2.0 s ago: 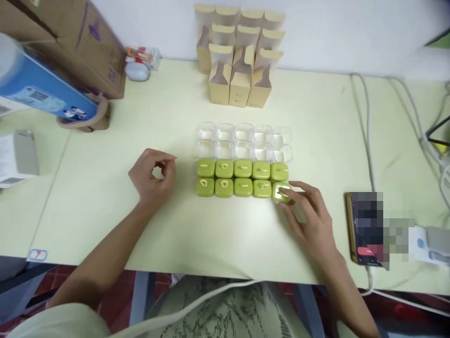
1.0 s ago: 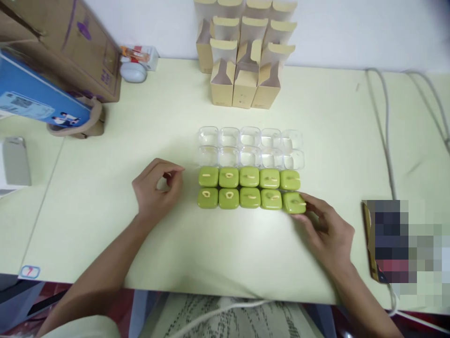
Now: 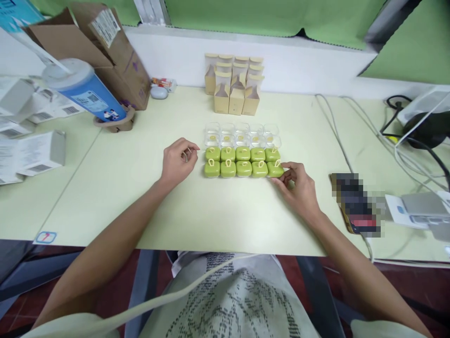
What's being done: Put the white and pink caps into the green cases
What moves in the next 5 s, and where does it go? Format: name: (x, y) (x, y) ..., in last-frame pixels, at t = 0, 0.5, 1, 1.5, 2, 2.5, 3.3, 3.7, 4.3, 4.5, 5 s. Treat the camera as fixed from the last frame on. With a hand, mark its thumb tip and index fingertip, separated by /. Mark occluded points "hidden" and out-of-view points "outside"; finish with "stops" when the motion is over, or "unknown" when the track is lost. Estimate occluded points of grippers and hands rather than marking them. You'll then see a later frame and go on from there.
green cap with loop: (212, 154) (212, 154) (212, 154) (212, 154) (212, 154) (212, 154) (212, 154) (212, 154) (212, 154) (212, 154) (206, 133)
left hand: (194, 153)/(198, 152) (198, 126)/(192, 126) (201, 130)/(193, 127) (201, 133)/(194, 128) (198, 131)/(194, 125) (205, 132)/(202, 126) (204, 135)/(204, 128) (201, 134)/(201, 127) (210, 137)/(209, 135) (219, 151)/(214, 148) (213, 127)/(204, 125)
right hand: (270, 177)/(280, 167) (306, 125)/(308, 129) (286, 118)/(284, 118) (286, 118)/(282, 122) (287, 120)/(282, 121) (275, 119)/(273, 123) (271, 127)/(272, 125) (274, 122)/(274, 124) (275, 123)/(274, 128) stops

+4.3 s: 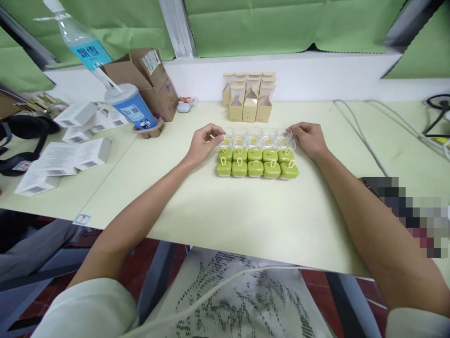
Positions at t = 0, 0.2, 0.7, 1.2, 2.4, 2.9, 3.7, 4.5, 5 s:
green cap with loop: (225, 154) (225, 154) (219, 134) (225, 124) (226, 127) (225, 129) (226, 130) stops
left hand: (223, 138)/(223, 137) (230, 150)/(227, 148) (225, 126)/(218, 127) (227, 121)/(224, 119) (226, 121)/(227, 122) (225, 123)/(226, 125) (227, 124)/(227, 125) (228, 131)/(228, 131) (231, 132)/(227, 131)

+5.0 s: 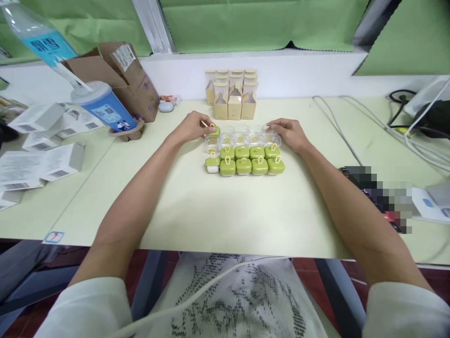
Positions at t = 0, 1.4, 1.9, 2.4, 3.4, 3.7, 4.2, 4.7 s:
green cap with loop: (212, 165) (212, 165) (212, 165) (212, 165) (212, 167) (210, 166) (212, 136) (211, 139)
left hand: (217, 130)/(213, 130) (221, 126)/(224, 121) (223, 129)/(224, 126) (216, 138)/(215, 133) (209, 174)/(209, 158) (207, 172)/(209, 160) (211, 144)/(213, 135) (210, 146)/(211, 137)
right hand: (268, 127)/(267, 126) (270, 119)/(261, 127) (268, 119)/(258, 127) (275, 113)/(265, 122) (273, 115)/(266, 128) stops

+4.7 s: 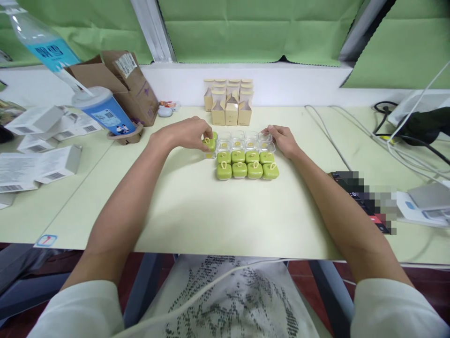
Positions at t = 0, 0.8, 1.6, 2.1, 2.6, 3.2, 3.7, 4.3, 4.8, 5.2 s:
green cap with loop: (224, 158) (224, 158) (224, 158) (225, 156) (222, 129) (223, 133) (225, 135) stops
left hand: (208, 151)/(210, 142) (208, 152)/(210, 143) (208, 153)/(208, 143) (225, 158)/(222, 156) (221, 123)/(222, 123) (223, 127)/(225, 129) (227, 132)/(227, 131) (226, 137)/(227, 137) (224, 141)/(224, 138) (224, 171)/(224, 161)

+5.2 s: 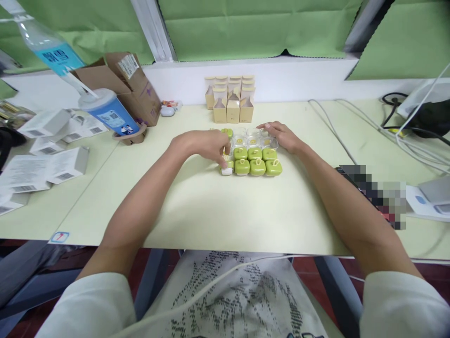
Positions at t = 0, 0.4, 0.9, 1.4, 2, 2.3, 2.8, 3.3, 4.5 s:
green cap with loop: (227, 167) (227, 167) (227, 138) (226, 141) stops
green cap with loop: (240, 154) (240, 154) (240, 154) (240, 154) (240, 154) (240, 154) (240, 154) (240, 154) (245, 108)
left hand: (227, 168)/(226, 158) (224, 174)/(227, 159) (228, 147)/(226, 136) (228, 151)/(222, 141) (229, 150)/(225, 142) (228, 151)/(225, 143) (208, 158)/(219, 121) (212, 158)/(222, 121) (230, 158)/(234, 120)
right hand: (264, 124)/(257, 129) (264, 123)/(261, 128) (265, 123)/(264, 131) (264, 123)/(265, 132) (264, 123)/(264, 132) (264, 123)/(262, 131) (240, 135)/(237, 118) (227, 149)/(222, 123) (236, 119)/(236, 108)

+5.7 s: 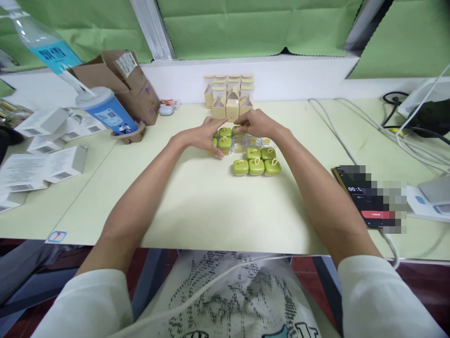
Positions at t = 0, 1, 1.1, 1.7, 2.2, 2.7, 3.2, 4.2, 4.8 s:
green cap with loop: (240, 167) (240, 167) (240, 167) (243, 129) (242, 134) (239, 140) stops
green cap with loop: (254, 153) (254, 153) (254, 153) (254, 153) (254, 153) (254, 153) (254, 153) (252, 153) (261, 107)
left hand: (224, 159)/(229, 120) (214, 157)/(222, 122) (213, 157)/(222, 123) (218, 158)/(226, 121) (229, 157)/(233, 121) (228, 158)/(231, 122) (229, 158)/(232, 121) (228, 158)/(232, 122) (240, 159)/(249, 115)

